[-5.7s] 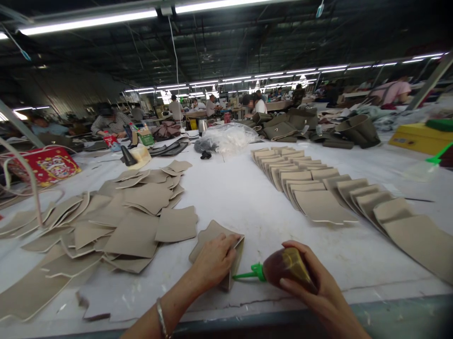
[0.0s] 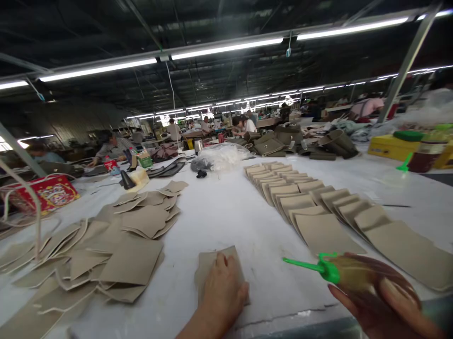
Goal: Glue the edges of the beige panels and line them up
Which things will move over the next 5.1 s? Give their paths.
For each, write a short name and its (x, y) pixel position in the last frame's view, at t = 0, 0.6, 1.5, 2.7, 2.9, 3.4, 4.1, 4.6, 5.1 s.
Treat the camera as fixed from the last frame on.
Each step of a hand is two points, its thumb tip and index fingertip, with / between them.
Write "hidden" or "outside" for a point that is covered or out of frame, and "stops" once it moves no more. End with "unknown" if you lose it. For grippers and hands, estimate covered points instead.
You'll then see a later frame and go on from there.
glue bottle with green nozzle: hidden (332, 274) hidden (266, 254) (268, 252) (263, 276) (265, 277) (270, 259) (269, 258)
beige panel: (218, 271) (215, 270) (205, 264) stops
left hand: (244, 284)/(236, 266) (234, 290)/(234, 270) (220, 267)/(229, 263) (221, 267)/(233, 256) stops

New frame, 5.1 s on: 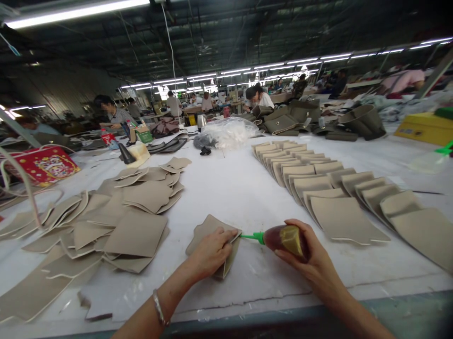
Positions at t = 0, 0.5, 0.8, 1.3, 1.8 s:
glue bottle with green nozzle: (285, 240) (283, 251) (283, 254) (279, 265) (281, 257)
right hand: (279, 243)/(286, 222) (278, 251)/(283, 230) (279, 254)/(284, 233) (276, 267)/(280, 243) (279, 265)/(284, 241)

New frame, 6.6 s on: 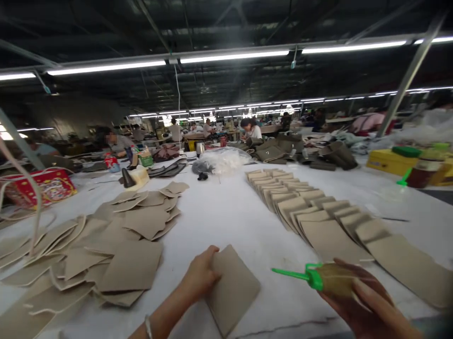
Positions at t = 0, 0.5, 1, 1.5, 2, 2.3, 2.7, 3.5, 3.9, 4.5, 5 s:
glue bottle with green nozzle: (347, 284) (334, 293) (319, 278) (287, 262) (287, 260) (289, 260) (292, 261) (290, 272) (289, 279) (288, 291) (291, 278)
beige panel: (231, 287) (225, 277) (219, 269) (220, 266) (219, 266) (219, 267) (220, 267) (220, 270) stops
left hand: (217, 274)/(219, 250) (236, 308)/(239, 292) (233, 267)/(247, 259) (241, 265)/(248, 259) (238, 268)/(251, 270) (239, 269)/(251, 269) (238, 270)/(252, 267) (238, 269)/(249, 260) (236, 268)/(247, 258) (234, 269)/(243, 257) (234, 267)/(243, 257)
right hand: (357, 282)/(342, 267) (335, 285)/(322, 275) (315, 273)/(318, 256) (277, 263)/(287, 243) (276, 260)/(287, 244) (279, 260)/(290, 245) (282, 262)/(294, 248) (284, 272)/(293, 256) (283, 281)/(290, 262) (282, 292)/(287, 270) (288, 273)/(291, 260)

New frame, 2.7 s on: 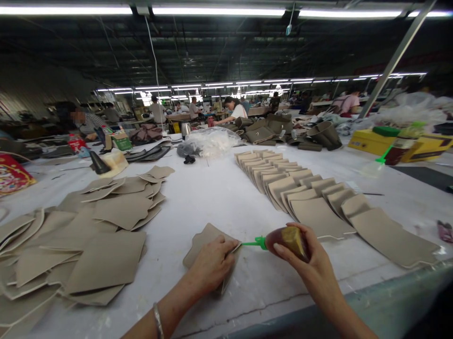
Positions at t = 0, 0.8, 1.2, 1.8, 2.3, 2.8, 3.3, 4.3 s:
glue bottle with green nozzle: (287, 242) (285, 252) (284, 260) (283, 271) (286, 259) (280, 265) (280, 243) (281, 255)
left hand: (230, 254)/(244, 249) (230, 253)/(241, 243) (227, 252)/(239, 241) stops
right hand: (278, 244)/(288, 228) (279, 254)/(287, 236) (278, 263)/(284, 243) (277, 274)/(281, 251) (283, 254)/(284, 240) (275, 265)/(281, 247) (274, 243)/(282, 228) (276, 251)/(280, 238)

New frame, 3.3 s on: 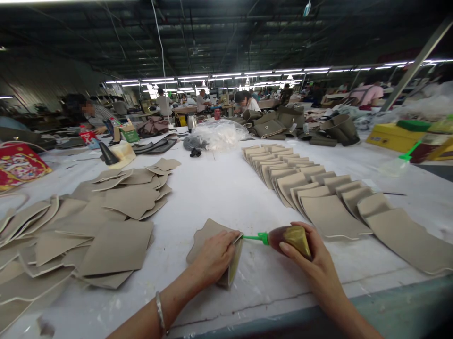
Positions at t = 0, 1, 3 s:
glue bottle with green nozzle: (290, 240) (290, 253) hidden
beige panel: (214, 249) (214, 249) (372, 232)
left hand: (231, 245)/(243, 235) (231, 244)/(242, 233) (353, 250)/(387, 271)
right hand: (283, 240)/(292, 225) (285, 248)/(289, 235) unknown

